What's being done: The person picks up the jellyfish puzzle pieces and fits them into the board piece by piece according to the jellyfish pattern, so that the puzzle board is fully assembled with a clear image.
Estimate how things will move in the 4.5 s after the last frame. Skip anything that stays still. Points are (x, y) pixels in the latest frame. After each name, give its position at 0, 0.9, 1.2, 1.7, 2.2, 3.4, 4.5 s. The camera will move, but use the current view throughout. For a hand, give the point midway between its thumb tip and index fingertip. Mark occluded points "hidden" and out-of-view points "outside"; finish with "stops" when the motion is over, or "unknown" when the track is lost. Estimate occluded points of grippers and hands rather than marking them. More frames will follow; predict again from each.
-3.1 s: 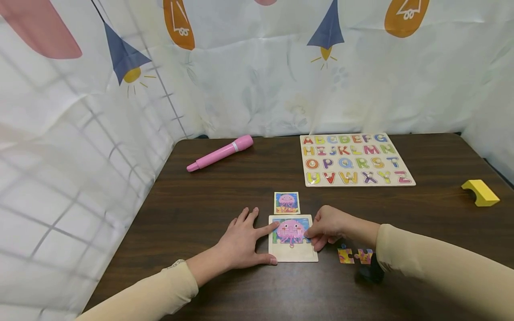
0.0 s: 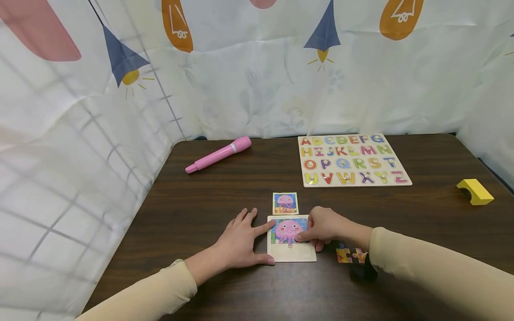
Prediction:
yellow corner puzzle piece: (344, 255) (344, 255) (342, 253) (336, 251) (325, 241) (280, 250) (277, 251)
right hand: (297, 242) (337, 252) (335, 257) (328, 254) (317, 244) (277, 259) (274, 256)

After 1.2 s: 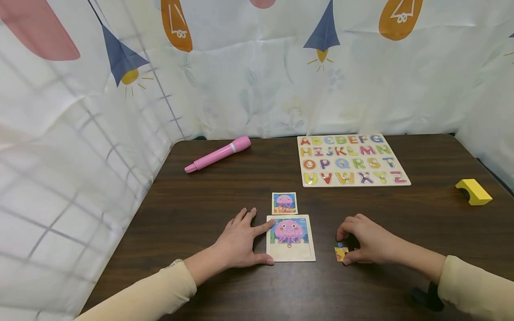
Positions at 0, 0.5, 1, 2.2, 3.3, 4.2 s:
yellow corner puzzle piece: (341, 253) (335, 251) (324, 240) (279, 249) stops
right hand: (334, 257) (327, 254) (316, 243) (276, 259) (273, 256) (276, 260)

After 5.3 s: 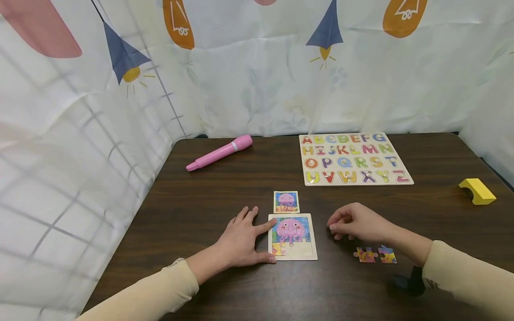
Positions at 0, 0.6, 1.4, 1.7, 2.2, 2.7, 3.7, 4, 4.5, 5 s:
pink and yellow puzzle piece with side tabs: (366, 255) (365, 254) (361, 250) (348, 244) (314, 244) (293, 248) stops
right hand: (323, 232) (362, 255) (355, 251) (342, 243) (310, 244) (291, 250) stops

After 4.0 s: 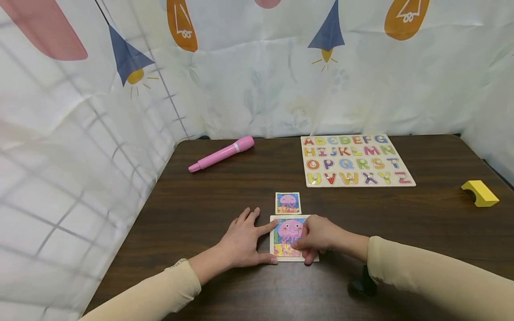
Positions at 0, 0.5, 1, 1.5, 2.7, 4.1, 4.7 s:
blue and yellow corner puzzle piece: (390, 258) (390, 258) (390, 258) (390, 258) (387, 254) (352, 229) (308, 250)
right hand: (291, 252) (292, 252) (292, 252) (336, 236) (385, 258) (350, 232) (304, 253)

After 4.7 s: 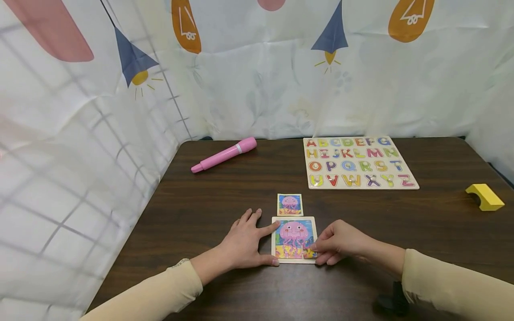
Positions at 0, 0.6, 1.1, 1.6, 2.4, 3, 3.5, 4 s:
right hand: (305, 255) (305, 257) (305, 256) (305, 253) (305, 250) (301, 241) (295, 252) unknown

